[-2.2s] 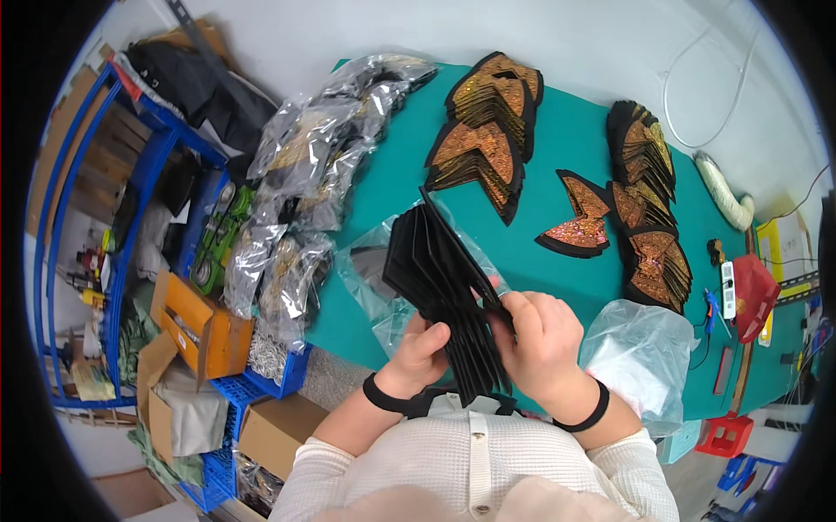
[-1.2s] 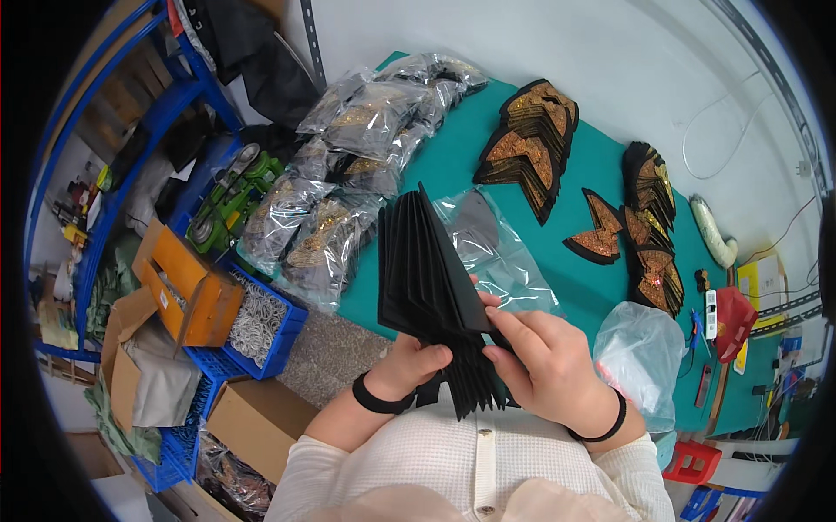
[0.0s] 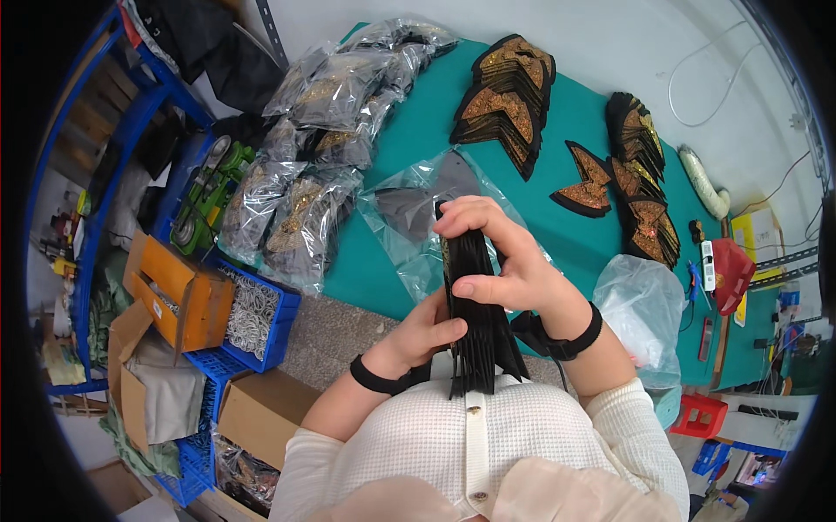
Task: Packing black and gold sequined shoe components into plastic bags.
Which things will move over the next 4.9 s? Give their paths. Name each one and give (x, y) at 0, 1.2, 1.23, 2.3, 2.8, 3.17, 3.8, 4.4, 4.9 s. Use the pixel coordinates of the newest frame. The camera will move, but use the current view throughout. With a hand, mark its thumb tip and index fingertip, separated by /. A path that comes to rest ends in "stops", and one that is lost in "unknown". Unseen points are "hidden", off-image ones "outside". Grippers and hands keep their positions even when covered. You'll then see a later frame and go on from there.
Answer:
stack of black and gold sequined shoe pieces: (475, 307) (438, 257) (436, 255) (486, 265) (556, 305) (566, 340) (548, 340) (537, 322) (525, 295)
clear plastic bag with dark shoe pieces: (425, 215) (425, 215) (425, 215) (425, 215) (425, 215) (475, 236) (477, 238) (481, 228) (454, 211)
thin red adhesive backing strip: hidden (512, 304) (512, 304) (512, 304) (512, 304) (512, 304) (512, 304) (555, 265) (553, 253)
left hand: (463, 325)/(480, 281) (403, 230)/(462, 227) (400, 226)/(463, 225) (479, 255)/(498, 264) (534, 326)/(521, 293) (476, 314)/(471, 288) (472, 298)/(470, 293) (483, 284)/(482, 280) (492, 298)/(491, 292)
right hand: (459, 292)/(446, 228) (573, 263)/(526, 227) (573, 266)/(527, 228) (495, 296)/(500, 258) (556, 323)/(558, 305) (569, 352)/(570, 333) (559, 351)/(554, 330) (541, 327)/(532, 307) (540, 295)/(528, 287)

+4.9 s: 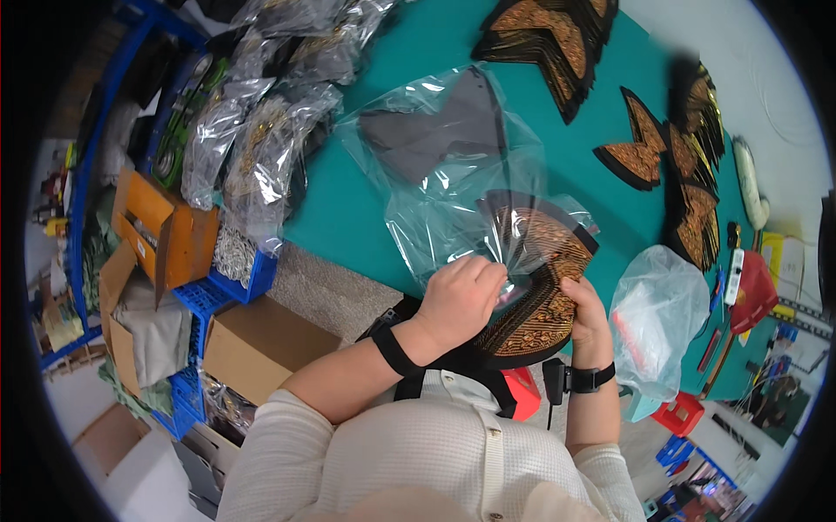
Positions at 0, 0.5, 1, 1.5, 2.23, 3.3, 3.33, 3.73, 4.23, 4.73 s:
stack of black and gold sequined shoe pieces: (542, 277) (539, 276) (510, 264) (514, 237) (535, 215) (523, 202) (524, 201) (525, 192) (500, 173) (500, 152)
clear plastic bag with dark shoe pieces: (457, 183) (395, 154) (416, 133) (447, 144) (401, 152) (376, 163) (379, 163) (443, 158) (449, 140) (449, 84)
thin red adhesive backing strip: (590, 237) (591, 220) (573, 198) (584, 234) hidden hidden hidden (635, 218) (610, 210) (588, 198)
left hand: (500, 283)/(499, 275) (489, 278)/(478, 246) (492, 247)/(491, 238) (485, 278)/(489, 268) (435, 291)/(436, 287) (499, 338)/(498, 329) (499, 339)/(497, 330) (502, 346)/(520, 322) (519, 334)/(526, 324) (529, 197)/(514, 164)
right hand: (561, 284)/(547, 264) (558, 289)/(543, 262) (522, 275)/(516, 250) (520, 245)/(511, 233) (563, 219)/(551, 210) (558, 197)/(540, 195) (558, 198)/(541, 197) (564, 193)/(542, 190) (538, 174)/(520, 173) (508, 187)/(507, 181)

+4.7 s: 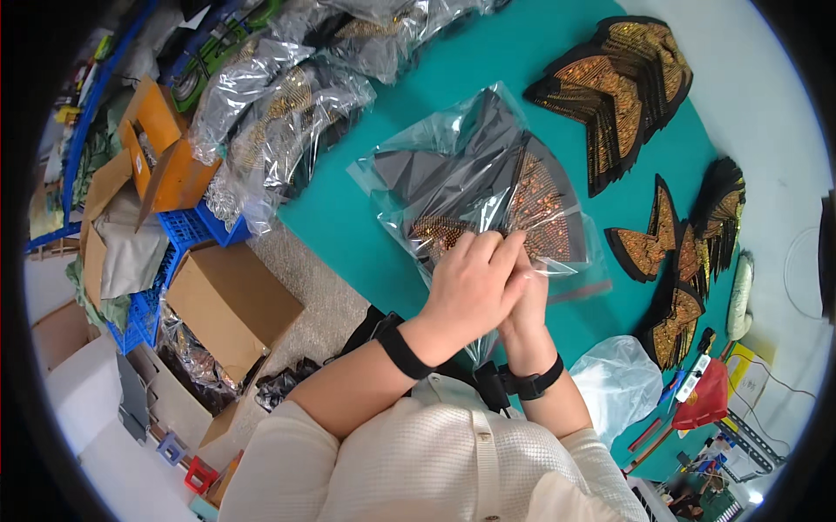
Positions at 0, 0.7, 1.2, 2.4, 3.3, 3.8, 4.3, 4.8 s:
stack of black and gold sequined shoe pieces: (509, 215) (490, 210) (461, 173) (471, 197) (494, 163) (452, 260) (454, 248) (469, 210)
clear plastic bag with dark shoe pieces: (477, 202) (475, 224) (469, 222) (480, 266) (482, 217) (448, 291) (448, 284) (458, 263)
thin red adhesive backing strip: (577, 292) (496, 343) (452, 367) (532, 362) (472, 309) (448, 388) (440, 389) (479, 367)
left hand: (521, 274)/(518, 238) (513, 342)/(520, 319) (433, 309)/(433, 325) (412, 294)/(413, 296) (390, 153)/(388, 160) (382, 308)/(384, 300) (406, 278)/(392, 263) (399, 282)/(389, 265)
right hand: (505, 250)/(506, 241) (509, 200)/(496, 190) (497, 161)/(479, 156) (482, 379)/(474, 365) (577, 184)/(566, 193) (516, 336)/(507, 323) (486, 294)/(494, 288) (516, 285)/(531, 251)

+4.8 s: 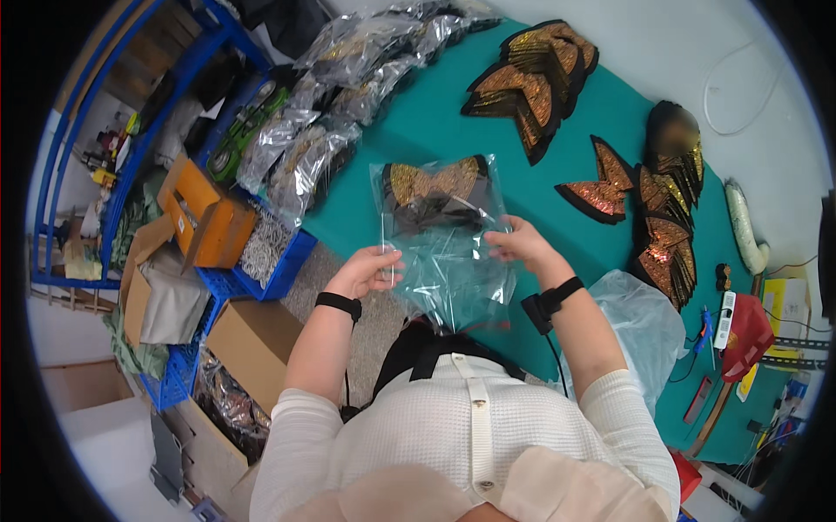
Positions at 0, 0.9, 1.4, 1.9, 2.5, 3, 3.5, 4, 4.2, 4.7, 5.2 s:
clear plastic bag with dark shoe pieces: (441, 235) (437, 247) (431, 260) (436, 264) (431, 253) (434, 249) (436, 234) (432, 231) (435, 229) (442, 233) (446, 233)
thin red adhesive backing strip: (481, 326) (477, 321) (464, 332) (460, 338) (543, 438) hidden hidden hidden hidden hidden hidden
left hand: (398, 254)/(393, 252) (394, 318)/(398, 321) (388, 325)/(392, 320) (387, 320)/(390, 315) (373, 318)/(378, 311) (372, 293)/(382, 290) (388, 243)/(391, 255) (392, 242)/(392, 252) (394, 242)/(394, 251) (388, 247)/(388, 259) (377, 245)/(377, 230)
right hand: (488, 237)/(502, 221) (514, 312)/(519, 301) (393, 353)/(387, 341) (399, 362)/(400, 360) (556, 473)/(557, 470) (523, 403)/(528, 401) (515, 243)/(518, 251) (484, 233)/(496, 249) (477, 234)/(479, 250) (508, 236)/(505, 241) (518, 233)/(507, 219)

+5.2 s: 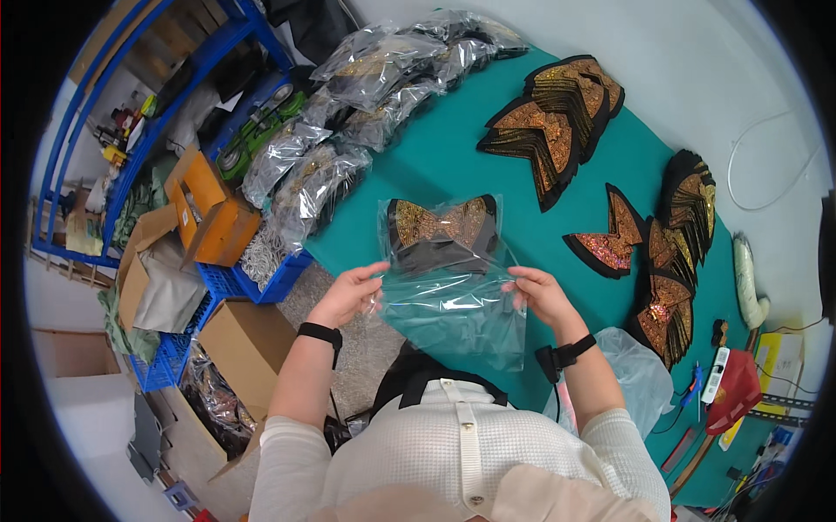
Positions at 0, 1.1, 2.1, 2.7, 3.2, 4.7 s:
clear plastic bag with dark shoe pieces: (448, 274) (444, 252) (444, 253) (443, 235) stops
left hand: (378, 279)/(380, 261) (377, 288)/(388, 287) (399, 305)/(400, 287) (367, 243)/(379, 241) (372, 232)/(379, 242) (417, 236)/(407, 218)
right hand: (520, 281)/(511, 264) (524, 263)/(508, 269) (528, 252)/(524, 239) (533, 219)/(524, 224) (520, 223)/(514, 231) (488, 228)/(486, 213)

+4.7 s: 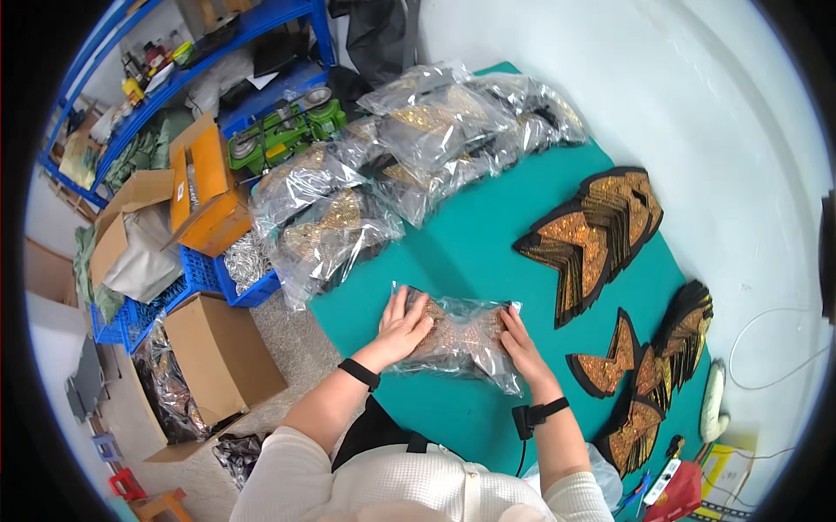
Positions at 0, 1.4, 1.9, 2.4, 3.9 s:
stack of black and gold sequined shoe pieces: (457, 333) (330, 184) (334, 178) (344, 180) hidden
clear plastic bag with dark shoe pieces: (457, 337) (332, 188) (334, 185) (342, 182) hidden
left hand: (431, 324)/(424, 298) (287, 198)/(295, 201) (303, 194)/(318, 202) (279, 186)/(298, 196) (490, 403)/(487, 395)
right hand: (504, 335)/(504, 315) (399, 165)/(409, 176) (419, 177)/(427, 192) (455, 265)/(452, 269) (532, 495)/(542, 491)

